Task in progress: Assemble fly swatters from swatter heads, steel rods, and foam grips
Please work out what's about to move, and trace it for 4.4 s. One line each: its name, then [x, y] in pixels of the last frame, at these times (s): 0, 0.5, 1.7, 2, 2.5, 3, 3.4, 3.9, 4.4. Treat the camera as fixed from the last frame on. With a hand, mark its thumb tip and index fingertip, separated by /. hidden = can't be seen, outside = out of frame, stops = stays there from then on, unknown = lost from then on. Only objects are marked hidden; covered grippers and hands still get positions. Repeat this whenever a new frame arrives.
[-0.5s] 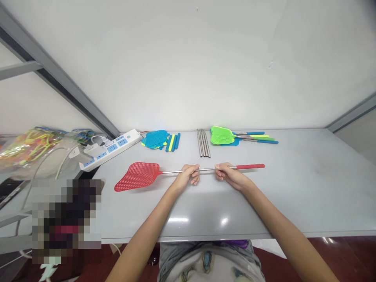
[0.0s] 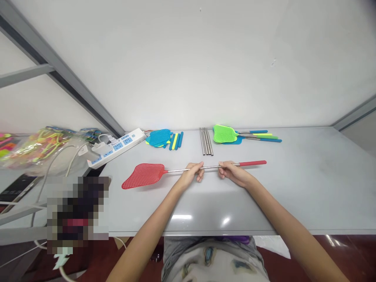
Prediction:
left hand: [204, 163]/[200, 177] [204, 163]/[203, 177] [204, 163]/[205, 176] [203, 162]/[206, 174] [203, 161]/[206, 174] [205, 166]/[208, 177] [203, 167]/[203, 181] [204, 165]/[207, 177] [204, 168]/[205, 180]

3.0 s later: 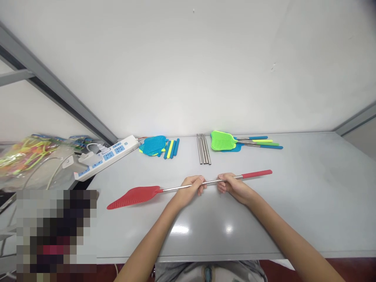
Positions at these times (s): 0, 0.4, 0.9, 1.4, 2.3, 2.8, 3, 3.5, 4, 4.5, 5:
left hand: [203, 177]/[206, 189] [201, 179]/[201, 194] [202, 177]/[206, 189] [202, 179]/[204, 193] [205, 179]/[203, 197] [204, 177]/[197, 192] [203, 177]/[195, 191] [201, 176]/[194, 190] [201, 176]/[193, 190] stops
right hand: [219, 176]/[225, 186] [220, 179]/[228, 183] [220, 176]/[228, 184] [218, 176]/[228, 187] [219, 176]/[226, 189] [221, 175]/[231, 187] [222, 174]/[233, 185] [225, 174]/[236, 184] [226, 173]/[237, 182] stops

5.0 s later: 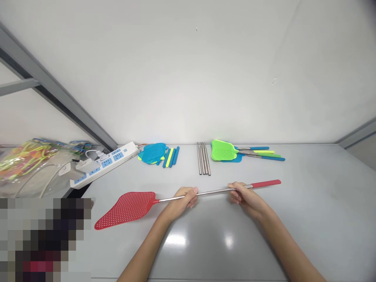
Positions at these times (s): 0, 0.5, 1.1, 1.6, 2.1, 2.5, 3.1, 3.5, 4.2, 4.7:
red fly swatter with steel rod and red grip: [192, 195] [192, 194] [192, 194] [193, 192] [193, 193] [194, 193] [196, 191] [187, 196] [177, 205] [173, 206]
left hand: [197, 188]/[190, 203] [196, 187]/[189, 202] [194, 186]/[188, 202] [193, 186]/[186, 202] [192, 186]/[185, 202] [192, 186]/[185, 201] [197, 186]/[189, 202] [203, 190]/[195, 204] [212, 194]/[213, 223] [210, 194]/[217, 215]
right hand: [229, 185]/[241, 196] [231, 185]/[242, 196] [232, 184]/[244, 196] [233, 183]/[245, 196] [234, 182]/[246, 196] [235, 182]/[247, 196] [235, 180]/[243, 192] [225, 184]/[229, 202] [215, 192]/[219, 215] [213, 193]/[220, 210]

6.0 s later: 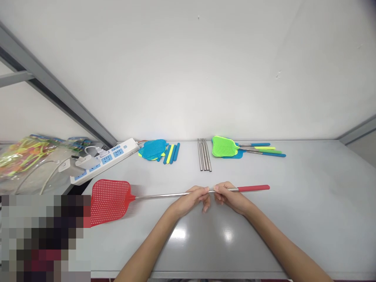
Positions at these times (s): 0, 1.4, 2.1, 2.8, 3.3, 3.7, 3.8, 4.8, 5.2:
red fly swatter with steel rod and red grip: [176, 194] [177, 191] [180, 189] [180, 190] [184, 185] [190, 181] stops
left hand: [209, 188]/[200, 201] [202, 186]/[192, 199] [201, 184]/[193, 198] [201, 184]/[197, 197] [202, 185]/[197, 194] [197, 181]/[194, 193] [196, 179]/[193, 192] [196, 179]/[194, 195] [194, 177]/[195, 190]
right hand: [214, 187]/[221, 200] [219, 184]/[228, 198] [219, 183]/[227, 197] [220, 182]/[226, 197] [224, 178]/[229, 192] [226, 177]/[232, 190] [226, 177]/[232, 190] [229, 173]/[235, 188] [228, 174]/[235, 189]

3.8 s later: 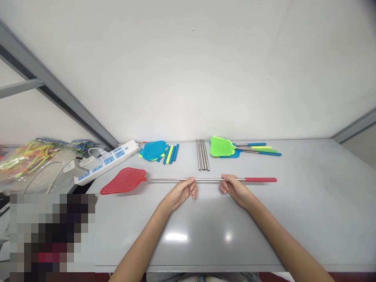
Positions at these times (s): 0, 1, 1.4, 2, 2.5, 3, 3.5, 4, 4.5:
red fly swatter with steel rod and red grip: [188, 179] [187, 183] [187, 182] [191, 181] [188, 174] [187, 170] [188, 173] [189, 175] [190, 175]
left hand: [194, 177]/[191, 190] [194, 178]/[192, 192] [192, 176]/[193, 187] [182, 171]/[190, 176] [186, 160]/[192, 177] [177, 158]/[188, 173] [180, 160]/[188, 175] [180, 164]/[186, 175] [180, 164]/[185, 175]
right hand: [223, 175]/[229, 187] [225, 172]/[231, 186] [225, 172]/[231, 186] [222, 174]/[226, 187] [234, 165]/[238, 165] [238, 158]/[239, 161] [239, 160]/[241, 162] stops

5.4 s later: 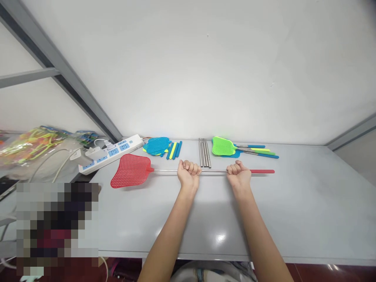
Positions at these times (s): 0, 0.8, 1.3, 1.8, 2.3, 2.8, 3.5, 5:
red fly swatter with steel rod and red grip: [193, 171] [194, 171] [191, 169] [179, 175] [179, 174] [182, 175] [176, 173] [175, 170]
left hand: [182, 160]/[186, 170] [179, 159]/[184, 169] [178, 158]/[183, 167] [195, 161]/[200, 168] [203, 162]/[207, 169] [204, 161]/[212, 172] [196, 159]/[195, 174] [190, 158]/[189, 172]
right hand: [237, 163]/[240, 165] [241, 161]/[242, 163] [242, 161]/[239, 163] [229, 161]/[227, 165] [225, 162]/[222, 173] [226, 162]/[227, 175] [217, 165]/[223, 174] [220, 164]/[225, 170]

